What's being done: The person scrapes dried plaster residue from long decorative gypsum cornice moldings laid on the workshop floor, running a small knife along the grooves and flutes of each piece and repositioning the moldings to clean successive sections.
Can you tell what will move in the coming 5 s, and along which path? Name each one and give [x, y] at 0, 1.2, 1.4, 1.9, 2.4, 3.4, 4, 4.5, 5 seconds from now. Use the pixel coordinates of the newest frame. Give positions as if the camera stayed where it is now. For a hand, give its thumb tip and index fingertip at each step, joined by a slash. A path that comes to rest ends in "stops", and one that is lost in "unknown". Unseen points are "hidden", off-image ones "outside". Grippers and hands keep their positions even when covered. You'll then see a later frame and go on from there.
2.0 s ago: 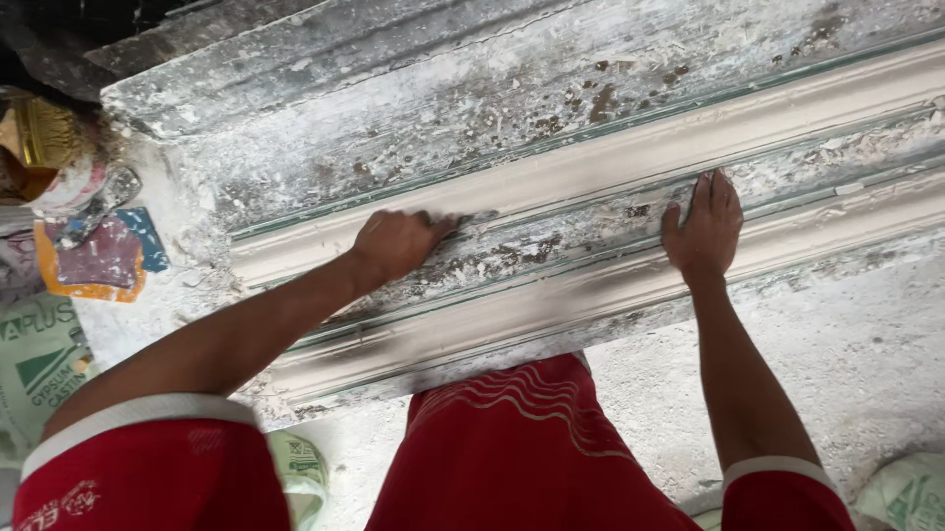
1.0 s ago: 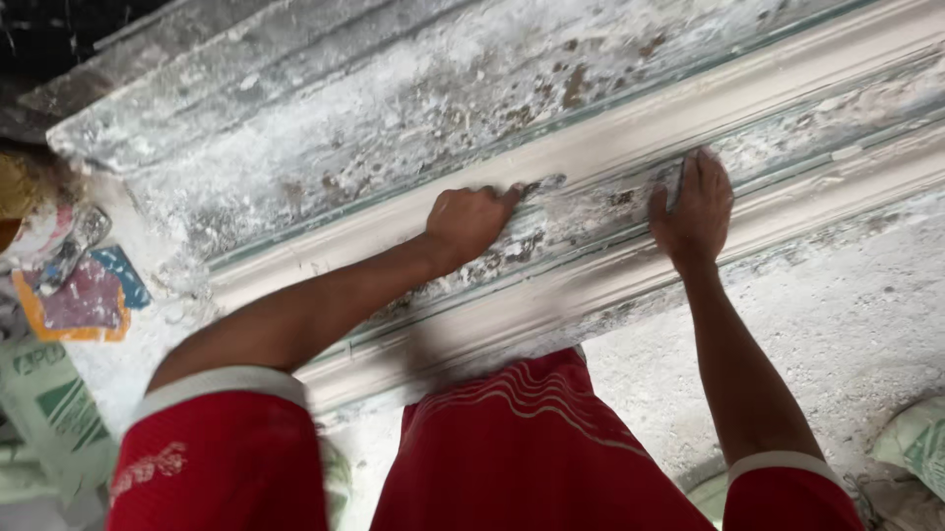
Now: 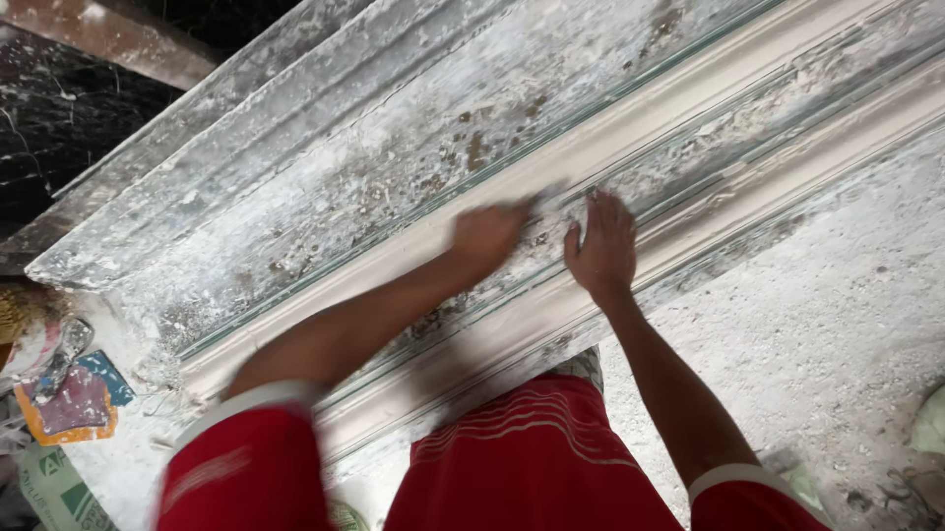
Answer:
small plaster-stained scraper knife: [533, 201] [634, 137] [580, 173] [605, 151] [661, 117] [822, 13] [820, 25] outside [840, 44]
left hand: [510, 225]/[523, 192] [597, 164]/[612, 141] [558, 196]/[577, 162] [584, 171]/[604, 140] [638, 142]/[649, 113] [789, 27]/[788, 23] [799, 50]/[805, 30] outside [823, 72]/[836, 43]
right hand: [577, 223]/[594, 196] [772, 104]/[791, 70] [769, 106]/[785, 76] [767, 104]/[776, 82] [857, 62]/[879, 30] [916, 16]/outside [890, 49]/[900, 17] outside outside

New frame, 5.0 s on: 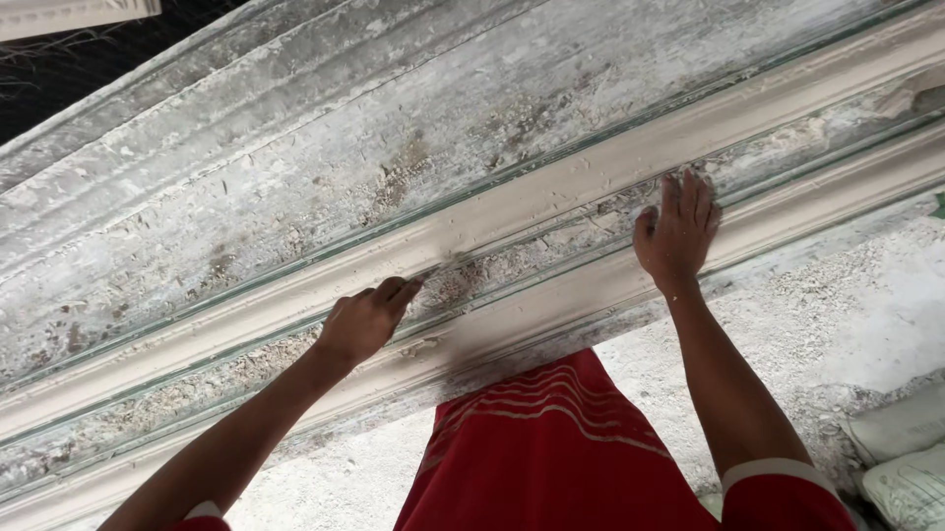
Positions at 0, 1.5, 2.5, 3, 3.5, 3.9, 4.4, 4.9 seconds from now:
small plaster-stained scraper knife: [422, 279] [529, 225] [606, 208] [571, 210] [650, 190] [546, 364] [485, 370] [382, 492]
left hand: [401, 303]/[418, 279] [507, 253]/[523, 228] [558, 237]/[571, 211] [554, 241]/[575, 210] [643, 217]/[638, 190] [558, 390]/[543, 374] [492, 375]/[500, 363] [401, 506]/[394, 492]
right hand: [650, 211]/[669, 176] [650, 207]/[668, 173] [643, 214]/[673, 172] [647, 217]/[666, 192] [717, 215]/[724, 207] [686, 200]/[682, 200] [551, 296]/[538, 289] [420, 402]/[435, 400]

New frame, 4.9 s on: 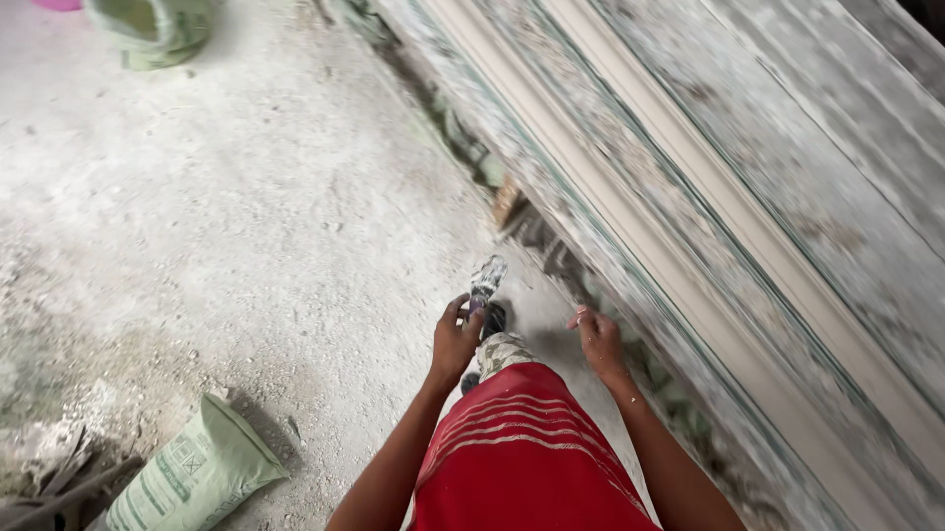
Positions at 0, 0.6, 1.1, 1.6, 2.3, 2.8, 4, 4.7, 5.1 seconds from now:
small plaster-stained scraper knife: [481, 289] [379, 120] outside outside outside outside outside outside outside
left hand: [481, 311]/[473, 299] [381, 124]/[385, 147] outside outside outside outside outside outside outside
right hand: [577, 305]/[568, 318] [393, 146]/[389, 111] outside outside outside outside [488, 126]/[531, 174] [484, 121]/[527, 166] [482, 116]/[527, 165]

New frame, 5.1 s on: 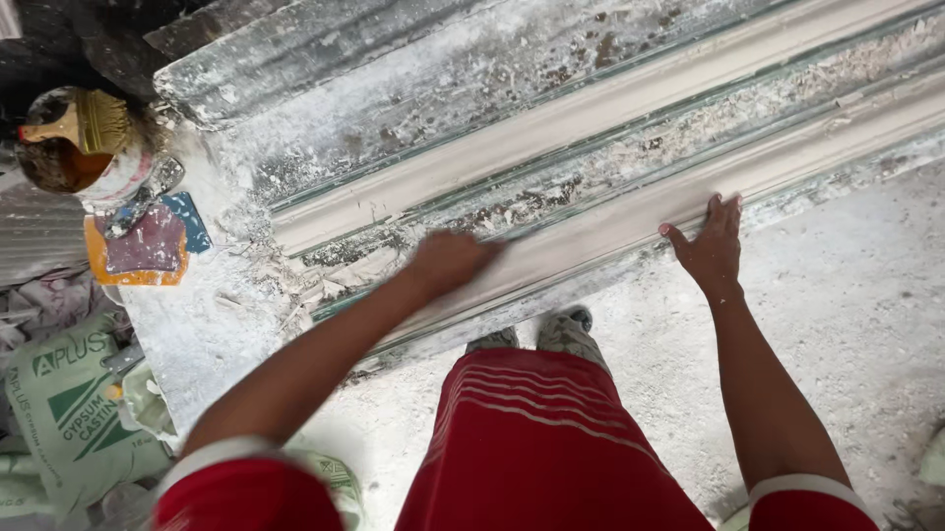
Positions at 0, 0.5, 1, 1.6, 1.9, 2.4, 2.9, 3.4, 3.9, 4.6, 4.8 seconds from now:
small plaster-stained scraper knife: [499, 243] [583, 213] [568, 203] [514, 249] [726, 161] [620, 179] [551, 212] [759, 139] [898, 93] outside [796, 110]
left hand: [486, 255]/[490, 251] [557, 234]/[567, 212] [551, 221]/[557, 209] [489, 264]/[537, 248] [711, 172]/[691, 174] [618, 190]/[612, 180] [557, 220]/[557, 204] [741, 152]/[763, 138] [867, 113]/[867, 112] outside [793, 123]/[793, 112]
right hand: [654, 226]/[720, 191] [654, 227]/[730, 191] [650, 230]/[717, 195] [644, 236]/[706, 203] [657, 241]/[694, 208] [764, 170]/[850, 125] [774, 187]/[850, 138] [786, 185]/[862, 130] [783, 189]/[856, 141] [800, 196]/[827, 154] [930, 120]/outside

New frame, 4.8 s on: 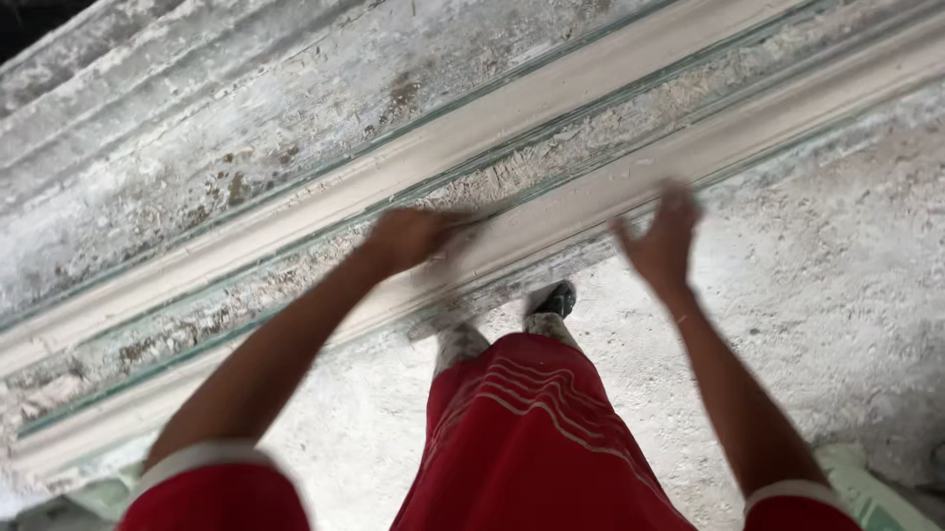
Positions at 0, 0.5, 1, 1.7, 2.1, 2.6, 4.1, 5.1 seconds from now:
small plaster-stained scraper knife: [467, 218] [634, 149] [486, 213] [519, 212] [670, 137] [860, 59] [818, 60] [909, 25]
left hand: [457, 234]/[471, 217] [602, 175]/[613, 143] [467, 233]/[483, 205] [500, 229]/[528, 209] [638, 158]/[657, 144] [799, 104]/[808, 98] [778, 92]/[791, 60] [861, 60]/[899, 35]
right hand: [605, 220]/[655, 181] [644, 201]/[723, 154] [638, 203]/[719, 155] [708, 169]/[785, 129] [750, 165]/[782, 140] [811, 117]/[907, 66] [802, 139]/[861, 93] outside

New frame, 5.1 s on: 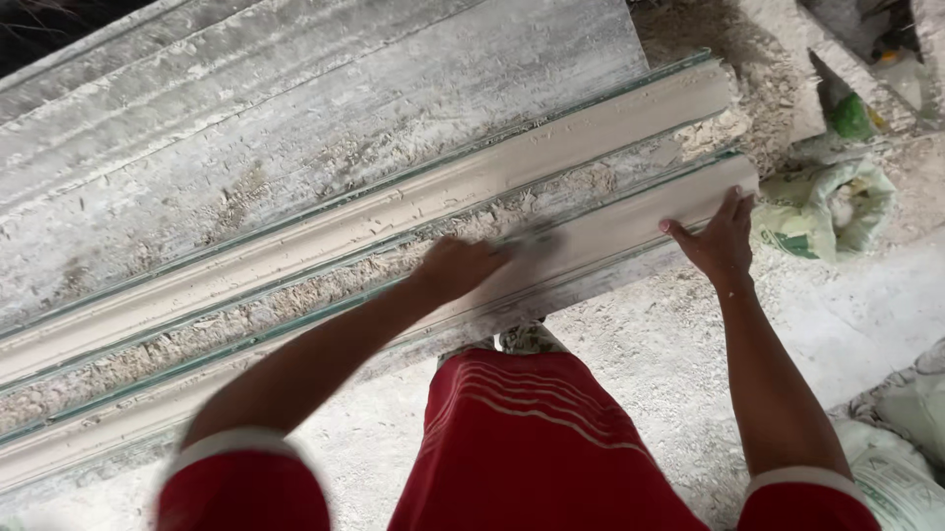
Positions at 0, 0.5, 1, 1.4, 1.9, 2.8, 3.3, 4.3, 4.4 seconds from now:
small plaster-stained scraper knife: [523, 240] [616, 214] [652, 202] [578, 222] [687, 186] [661, 178] [471, 274] outside outside
left hand: [489, 263]/[515, 247] [571, 245]/[574, 238] [615, 216]/[643, 198] [562, 244]/[580, 225] [630, 211]/[646, 193] [654, 199]/[664, 166] [464, 304]/[459, 280] outside outside
right hand: [659, 224]/[742, 185] [653, 228]/[734, 192] [649, 231]/[726, 196] [646, 226]/[724, 193] [646, 232]/[720, 195] [645, 232]/[720, 197] [651, 210]/[695, 176] outside/[136, 522] outside/[124, 518]

